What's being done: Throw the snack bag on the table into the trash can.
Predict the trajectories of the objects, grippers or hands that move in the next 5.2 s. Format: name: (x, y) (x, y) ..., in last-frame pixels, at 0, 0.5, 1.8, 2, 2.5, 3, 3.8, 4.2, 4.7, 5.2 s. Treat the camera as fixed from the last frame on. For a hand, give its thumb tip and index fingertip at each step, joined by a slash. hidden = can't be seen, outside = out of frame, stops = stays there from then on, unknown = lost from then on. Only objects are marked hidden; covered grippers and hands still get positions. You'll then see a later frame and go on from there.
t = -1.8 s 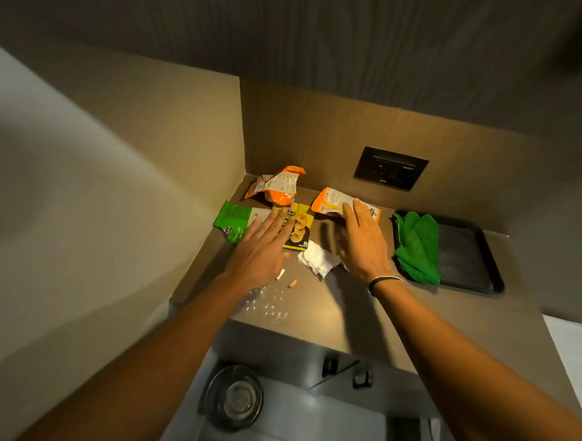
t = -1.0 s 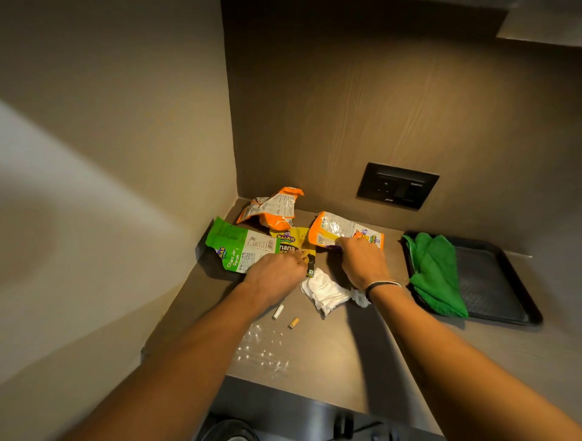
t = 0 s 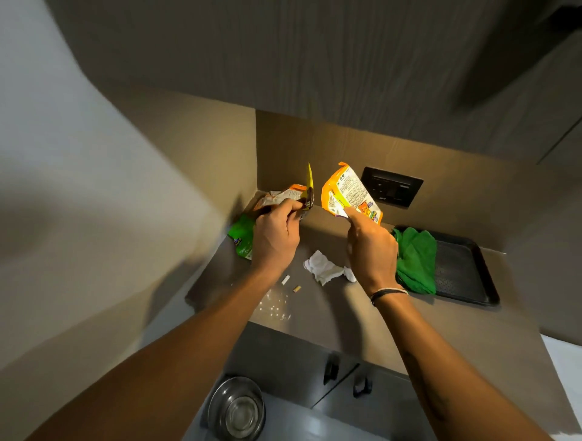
yellow snack bag: (309, 189) (197, 286) (226, 413) hidden hidden hidden hidden hidden hidden hidden
flat orange and white snack bag: (349, 194) (235, 300) (238, 415) (237, 410) stops
crumpled white tissue: (326, 268) (326, 268) (326, 268) (326, 268) (326, 268) (326, 268) (330, 267) (309, 283) (214, 409) (230, 414)
left hand: (294, 211)/(299, 208) (197, 325)/(199, 319) (228, 417)/(226, 402) (228, 425)/(222, 394) (213, 371)/(199, 338) (272, 269)/(258, 232) (316, 274)/(322, 273) (297, 289)/(302, 281) (202, 428)/(204, 416) (223, 437)/(225, 413)
right hand: (357, 229)/(346, 210) (250, 344)/(240, 320) (246, 418)/(244, 398) (243, 417)/(243, 391) (236, 369)/(247, 340) (300, 285)/(314, 249) (351, 278)/(344, 270) (327, 303)/(326, 293) (233, 416)/(233, 406) (255, 412)/(250, 401)

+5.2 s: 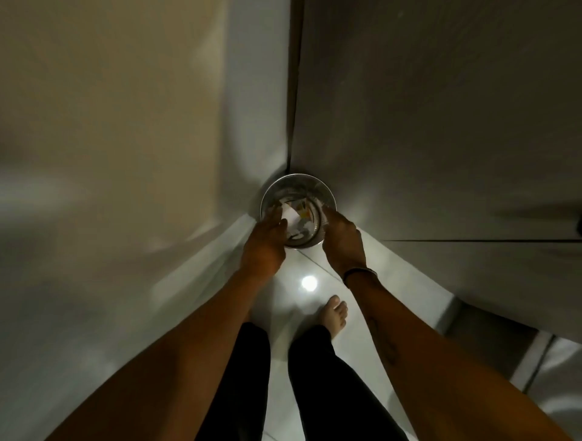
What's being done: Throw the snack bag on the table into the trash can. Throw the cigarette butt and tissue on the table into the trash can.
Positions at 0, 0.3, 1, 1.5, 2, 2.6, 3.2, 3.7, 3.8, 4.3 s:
crumpled orange snack bag: hidden hidden hidden hidden hidden outside (300, 231) (312, 210) hidden hidden
green snack bag: hidden hidden hidden hidden hidden (198, 14) (295, 197) (299, 207) stops
left hand: (278, 239)/(285, 213) (285, 244)/(285, 197) unknown
right hand: (329, 227)/(324, 212) (337, 243)/(349, 192) unknown

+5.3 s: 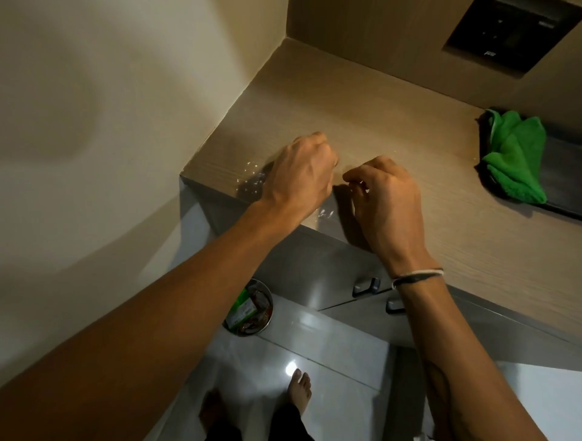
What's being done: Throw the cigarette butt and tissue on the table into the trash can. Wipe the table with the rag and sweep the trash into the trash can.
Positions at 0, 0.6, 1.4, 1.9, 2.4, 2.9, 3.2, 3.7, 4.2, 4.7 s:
green rag: (517, 155) (517, 155) (517, 155) (517, 155) (517, 155) (521, 134) (538, 116) (255, 281) (258, 297) (260, 303)
left hand: (326, 164)/(327, 160) (228, 307)/(227, 306) (245, 329)/(236, 304) (322, 252)/(301, 188) (470, 170)/(455, 116) (454, 180)/(437, 138) (458, 173)/(443, 127) (230, 283)/(216, 241) (239, 331)/(220, 313) (228, 324)/(222, 320)
right hand: (352, 186)/(346, 178) (247, 317)/(246, 310) (267, 324)/(278, 301) (370, 247)/(402, 205) (525, 141)/(561, 111) (498, 151)/(516, 125) (555, 135)/(566, 99) (270, 320)/(274, 279) (266, 329)/(261, 300) (266, 327)/(265, 302)

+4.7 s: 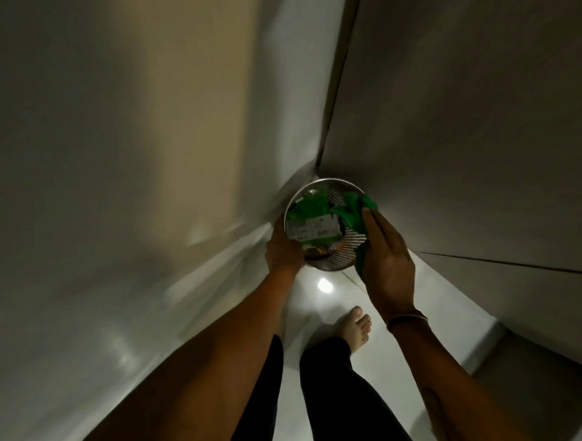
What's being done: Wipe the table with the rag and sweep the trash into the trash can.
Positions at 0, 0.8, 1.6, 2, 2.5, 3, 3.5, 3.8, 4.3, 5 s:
green rag: (356, 216) hidden hidden hidden hidden hidden hidden hidden hidden (412, 320)
metal mesh trash can: (326, 224) (394, 160) (405, 115) (398, 79) (425, 103) (405, 131) (537, 133) (493, 124) (413, 65) (380, 268)

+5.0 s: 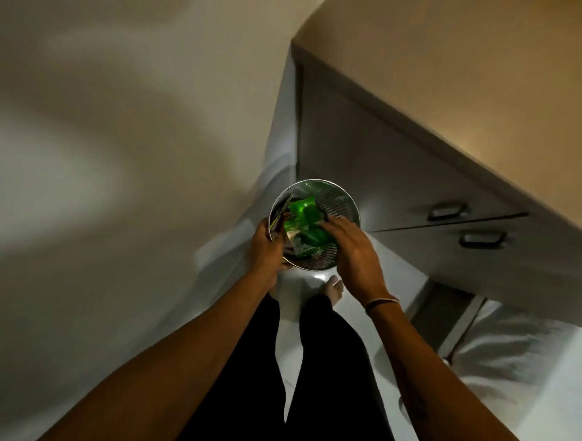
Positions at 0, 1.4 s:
green rag: (316, 234) (336, 209)
metal mesh trash can: (314, 225) (308, 201)
left hand: (285, 234)/(283, 218) (306, 222)/(290, 186)
right hand: (341, 253)/(325, 224) (345, 242)/(350, 205)

